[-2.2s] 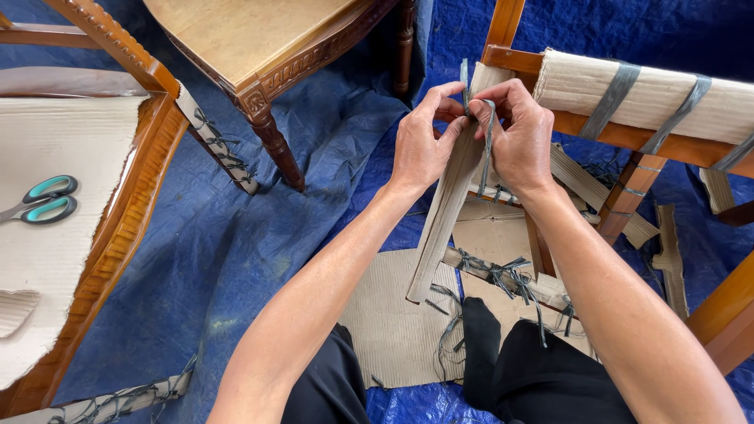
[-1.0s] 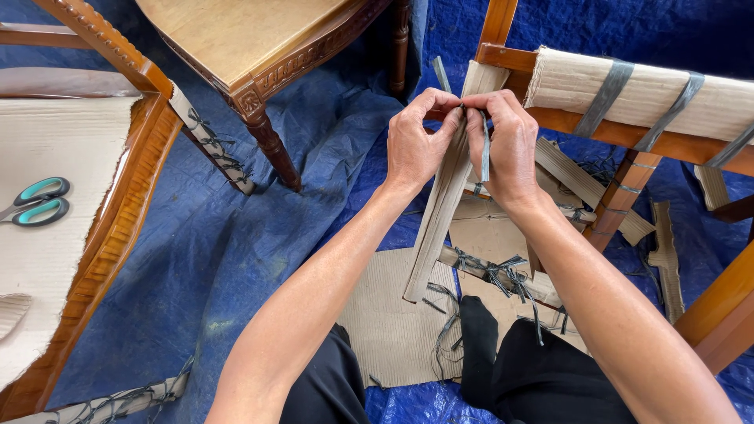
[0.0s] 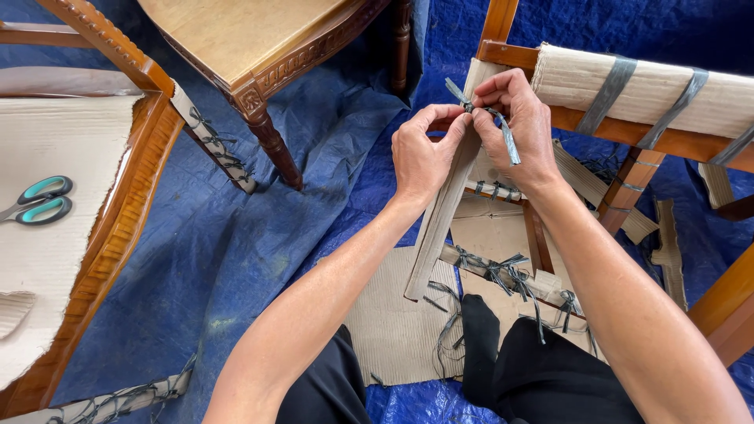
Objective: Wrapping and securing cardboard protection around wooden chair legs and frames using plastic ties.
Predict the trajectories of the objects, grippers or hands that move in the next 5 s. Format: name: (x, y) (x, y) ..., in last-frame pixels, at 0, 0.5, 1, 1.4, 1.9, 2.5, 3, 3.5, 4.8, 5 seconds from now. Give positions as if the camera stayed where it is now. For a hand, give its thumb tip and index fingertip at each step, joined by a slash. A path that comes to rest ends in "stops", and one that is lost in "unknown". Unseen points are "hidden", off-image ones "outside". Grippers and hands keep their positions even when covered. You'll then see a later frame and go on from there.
gray plastic tie strip: (474, 107) (469, 110) (464, 107) (465, 102) (465, 113) (498, 129) stops
gray plastic tie strip: (444, 305) (444, 305) (444, 305) (444, 305) (444, 305) (444, 305) (444, 305) (438, 283) (506, 257) (603, 222)
left hand: (466, 116)/(461, 112) (463, 118)/(458, 117) (466, 125)/(461, 119) (461, 123)/(453, 122) (447, 121)/(441, 108) (429, 137)/(425, 110) (375, 268)/(374, 269) (432, 287)/(425, 270) (472, 257)/(470, 254) (529, 321)/(500, 339)
right hand: (477, 111)/(484, 91) (475, 92)/(477, 96) (462, 103)/(471, 104) (461, 103)/(470, 90) (489, 83)/(494, 82) (544, 112)/(560, 105) (551, 273)/(555, 265) (537, 282)/(536, 267) (531, 243)/(520, 254) (616, 215)/(598, 239)

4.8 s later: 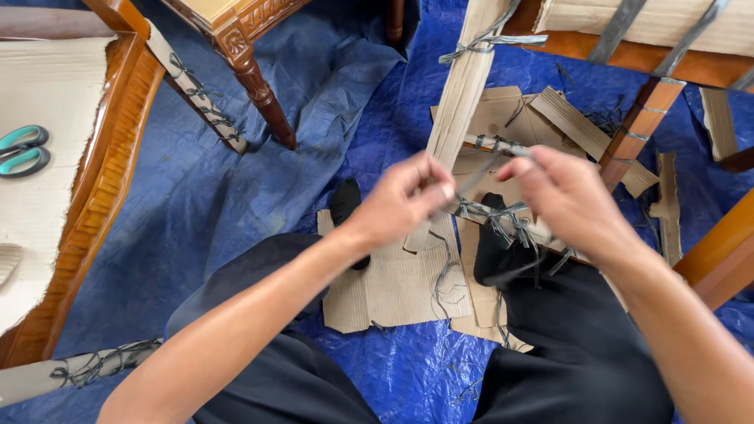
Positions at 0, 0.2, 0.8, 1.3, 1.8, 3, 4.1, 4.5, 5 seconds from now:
gray plastic tie strip: (481, 174) (581, 141) (557, 176) (537, 177) (529, 192) (554, 200) (527, 184) (519, 175) (517, 176)
left hand: (451, 191)/(450, 189) (512, 263)/(485, 287) (500, 277)/(485, 296) (278, 172)/(274, 174) (359, 336)/(385, 361) (303, 314)/(325, 277) (447, 116)/(463, 87) (448, 97)/(455, 84) (440, 74)/(441, 64)
right hand: (510, 172)/(500, 186) (596, 136)/(577, 164) (551, 128)/(544, 144) (539, 118)/(528, 129) (513, 123)/(498, 129) (548, 127)/(533, 130) (488, 110)/(479, 106) (486, 97)/(475, 91) (485, 98)/(475, 90)

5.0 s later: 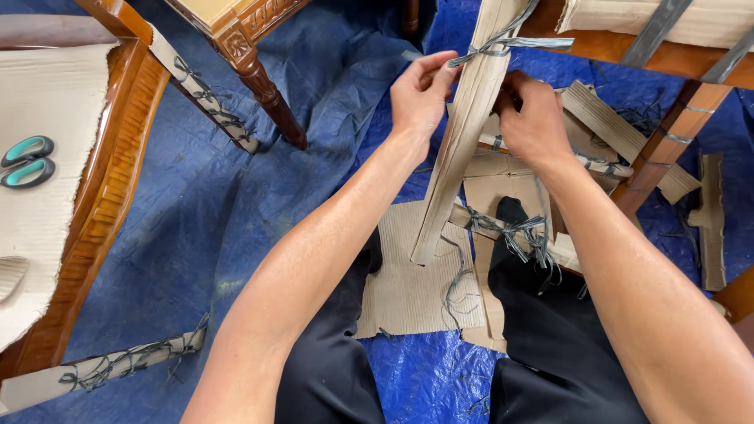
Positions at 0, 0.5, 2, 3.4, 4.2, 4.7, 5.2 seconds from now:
gray plastic tie strip: (537, 183) (500, 99) (459, 104) (458, 112) (509, 94) (452, 88) (473, 91)
left hand: (454, 67)/(456, 55) (412, 75)/(389, 47) (426, 76)/(427, 76) (408, 65)/(412, 64) (412, 61)/(413, 61) (437, 95)/(435, 105) (436, 59)/(433, 69)
right hand: (504, 94)/(492, 84) (517, 108)/(501, 98) (463, 122)/(459, 85) (483, 106)/(476, 101) (500, 72)/(492, 71) (407, 80)/(407, 76) (497, 106)/(493, 93)

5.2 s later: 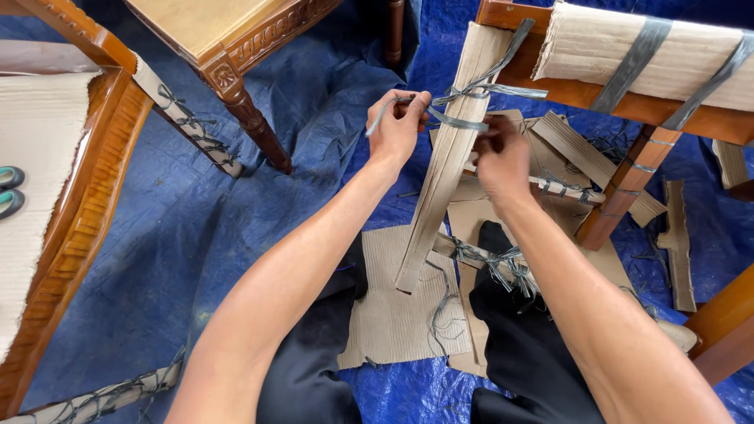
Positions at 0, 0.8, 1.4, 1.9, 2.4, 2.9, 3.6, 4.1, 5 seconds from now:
gray plastic tie strip: (462, 124) (448, 132) (449, 122) (448, 132) (451, 132) (447, 127) (444, 125) (440, 125) (463, 141)
left hand: (426, 93)/(423, 102) (438, 110)/(439, 117) (430, 114)/(435, 116) (435, 116)/(441, 116) (428, 134)/(433, 120) (413, 105)/(409, 105) (405, 110)/(403, 114) (398, 110)/(391, 115) (453, 152)/(445, 149)
right hand: (486, 139)/(482, 126) (463, 142)/(462, 125) (468, 144)/(463, 139) (469, 119)/(460, 128) (481, 128)/(474, 120) (489, 149)/(485, 151) (499, 154)/(505, 162) (450, 135)/(459, 134) (465, 130)/(473, 128)

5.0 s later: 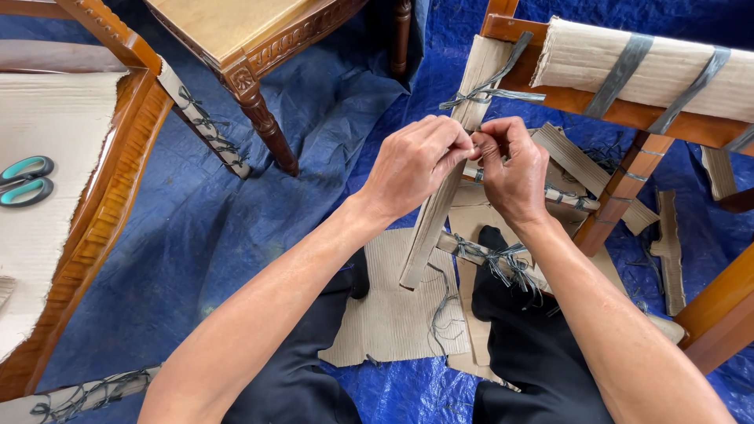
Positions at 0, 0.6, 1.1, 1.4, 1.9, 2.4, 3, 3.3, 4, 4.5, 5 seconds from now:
gray plastic tie strip: (476, 144) (466, 130) (480, 141) (469, 128) (461, 131) (470, 141) (461, 133) (465, 130) (462, 133) (459, 133) (469, 140)
left hand: (466, 153)/(460, 149) (390, 110)/(381, 113) (479, 142)/(470, 138) (450, 121)/(465, 110) (456, 140)/(449, 134) (462, 123)/(462, 132) (458, 138)/(462, 126) (462, 139)/(462, 123) (445, 140)/(461, 120) (445, 144)/(446, 137) (462, 122)/(465, 132)
right hand: (477, 134)/(484, 132) (527, 126)/(531, 131) (463, 140)/(465, 129) (468, 131)/(457, 130) (466, 141)/(469, 130) (462, 141)/(474, 137) (466, 138)/(477, 134) (472, 130)/(476, 125) (471, 132)/(467, 136) (461, 151)/(469, 141) (463, 141)/(473, 136)

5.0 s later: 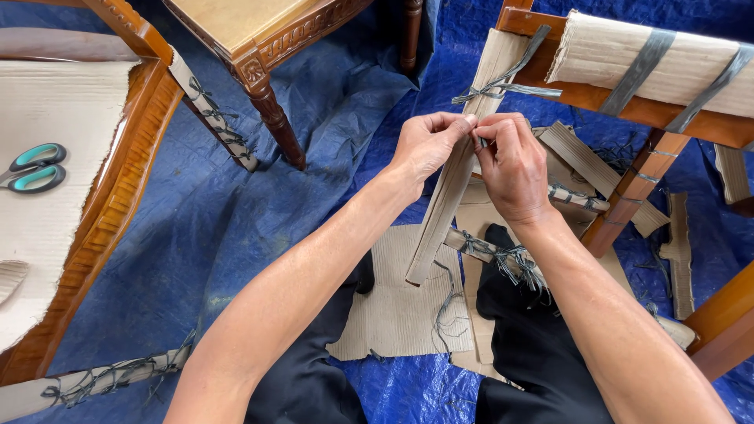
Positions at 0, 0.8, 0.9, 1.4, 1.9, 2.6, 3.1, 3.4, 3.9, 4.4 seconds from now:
left hand: (472, 119)/(474, 129) (454, 106)/(456, 112) (453, 108)/(454, 113) (481, 132)/(483, 125) (468, 128)/(471, 117) (472, 142)/(461, 139) (477, 126)/(468, 124) (471, 127)/(473, 113) (467, 122)/(470, 120) (472, 133)/(474, 125)
right hand: (473, 137)/(484, 133) (499, 144)/(506, 149) (501, 143)/(506, 145) (492, 124)/(499, 121) (483, 132)/(489, 129) (483, 125)/(484, 123) (474, 132)/(477, 119) (479, 127)/(479, 120) (487, 124)/(482, 126) (487, 128)/(483, 127)

